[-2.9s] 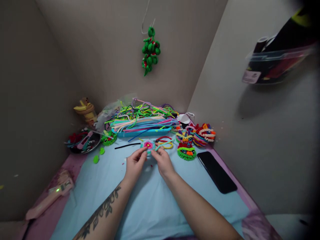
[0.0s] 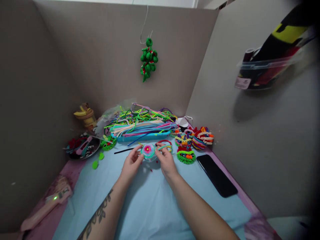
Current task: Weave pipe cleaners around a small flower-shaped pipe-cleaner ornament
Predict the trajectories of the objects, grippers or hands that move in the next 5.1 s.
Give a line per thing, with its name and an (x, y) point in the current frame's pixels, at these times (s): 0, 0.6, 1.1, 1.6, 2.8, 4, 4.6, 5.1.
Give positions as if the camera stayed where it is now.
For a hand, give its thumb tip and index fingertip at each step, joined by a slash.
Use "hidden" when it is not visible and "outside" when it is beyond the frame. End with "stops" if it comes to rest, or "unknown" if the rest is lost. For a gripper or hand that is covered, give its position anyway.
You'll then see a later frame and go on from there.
pink and teal pipe-cleaner flower: (148, 151) (145, 150) (139, 148) (135, 148) (147, 152) (144, 151) (142, 148) (145, 149)
left hand: (144, 155)/(143, 147) (146, 157)/(146, 151) (141, 153)/(139, 149) (137, 151)/(135, 147) (146, 157)/(145, 153) (146, 160)/(148, 155) (142, 154)/(141, 151) (147, 158)/(146, 152)
right hand: (156, 150)/(155, 151) (152, 153)/(151, 154) (156, 150)/(154, 157) (158, 156)/(158, 158) (156, 151)/(158, 156) (152, 154)/(152, 151) (149, 172)/(150, 168) (153, 152)/(151, 155)

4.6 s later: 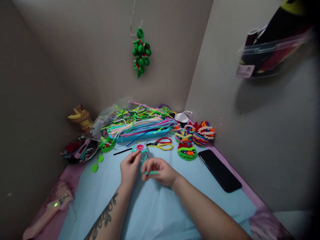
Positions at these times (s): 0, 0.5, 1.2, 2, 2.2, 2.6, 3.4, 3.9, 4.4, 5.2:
pink and teal pipe-cleaner flower: (141, 149) (144, 149) (146, 151) (145, 150) (145, 154) (146, 156) (146, 155) (140, 150) stops
left hand: (141, 155)/(140, 151) (146, 158)/(145, 152) (149, 160)/(148, 153) (146, 156)/(143, 150) (146, 156)/(145, 151) (147, 158)/(146, 153) (146, 160)/(146, 154) (142, 155)/(139, 149) (143, 156)/(141, 151) (144, 156)/(141, 151)
right hand: (148, 174)/(149, 169) (152, 152)/(150, 155) (152, 156)/(152, 156) (153, 154)/(151, 155) (153, 156)/(150, 156) (152, 160)/(150, 160) (153, 158)/(150, 161) (152, 156)/(154, 157) (147, 160)/(149, 155) (146, 162)/(144, 152)

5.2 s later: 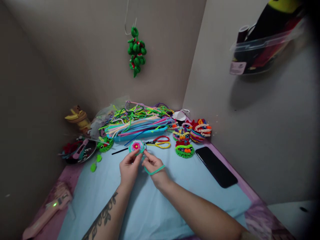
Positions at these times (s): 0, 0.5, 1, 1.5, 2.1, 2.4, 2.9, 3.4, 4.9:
pink and teal pipe-cleaner flower: (137, 147) (138, 147) (143, 150) (144, 150) (147, 152) (142, 148) (143, 149) (146, 153) (142, 149)
left hand: (142, 155)/(139, 149) (140, 154)/(137, 148) (145, 158)/(145, 154) (146, 157)/(145, 152) (146, 157)/(145, 153) (143, 155)/(142, 151) stops
right hand: (143, 160)/(141, 150) (149, 153)/(147, 149) (148, 153)/(149, 155) (149, 153)/(150, 155) (155, 148)/(155, 149) (151, 150)/(151, 148) (151, 151)/(152, 152) (154, 149)/(154, 151) (151, 150)/(150, 154)

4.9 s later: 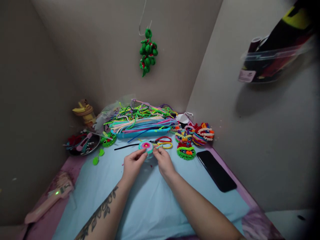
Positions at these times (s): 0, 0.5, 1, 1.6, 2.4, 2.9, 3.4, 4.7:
pink and teal pipe-cleaner flower: (146, 147) (137, 143) (144, 147) (147, 147) (146, 147) stops
left hand: (147, 154)/(145, 149) (137, 147)/(134, 143) (143, 151)/(141, 147) (147, 153)/(145, 149) (145, 152)/(144, 148) (146, 153)/(144, 148) (143, 150)/(140, 146) (146, 154)/(144, 149)
right hand: (154, 148)/(152, 152) (156, 149)/(157, 146) (162, 144)/(162, 144) (153, 152)/(153, 151) (150, 159)/(149, 152) (153, 150)/(155, 145) (140, 175)/(141, 175) (154, 150)/(153, 149)

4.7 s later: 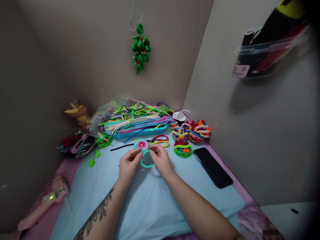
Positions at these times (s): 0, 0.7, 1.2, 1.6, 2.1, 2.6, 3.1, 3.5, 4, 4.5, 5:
pink and teal pipe-cleaner flower: (141, 145) (142, 146) (140, 145) (141, 146) (141, 146) (142, 147) (144, 147) (139, 145) (141, 146) (143, 147) (147, 150)
right hand: (150, 150)/(150, 148) (150, 150)/(150, 147) (148, 152)/(145, 153) (148, 151)/(149, 153) (148, 150)/(150, 149) (148, 152)/(150, 153) (148, 153)/(150, 154) (144, 155)/(146, 152) (149, 149)/(148, 149) (149, 149)/(150, 149) (153, 149)/(153, 148)

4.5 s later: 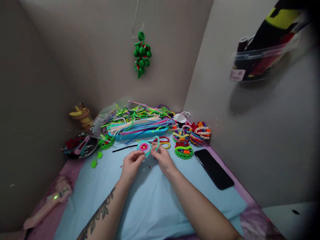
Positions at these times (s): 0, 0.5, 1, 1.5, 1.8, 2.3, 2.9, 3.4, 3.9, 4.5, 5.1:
pink and teal pipe-cleaner flower: (144, 148) (148, 151) (147, 152) (150, 147) (146, 147) (143, 147) stops
left hand: (145, 156)/(143, 154) (147, 157)/(145, 155) (148, 159)/(146, 157) (147, 157)/(143, 148) (147, 157)/(147, 152) (143, 155)/(143, 148) (146, 156)/(137, 145) (147, 156)/(137, 146) (147, 156)/(138, 146) (145, 154)/(135, 148) (144, 153)/(135, 148)
right hand: (151, 150)/(151, 150) (154, 150)/(154, 149) (154, 148)/(155, 147) (156, 146)/(158, 150) (152, 148)/(154, 153) (147, 155)/(148, 153) (148, 157)/(145, 156) (149, 157)/(144, 154) (148, 158)/(143, 153) (147, 159)/(143, 158) (152, 149)/(152, 151)

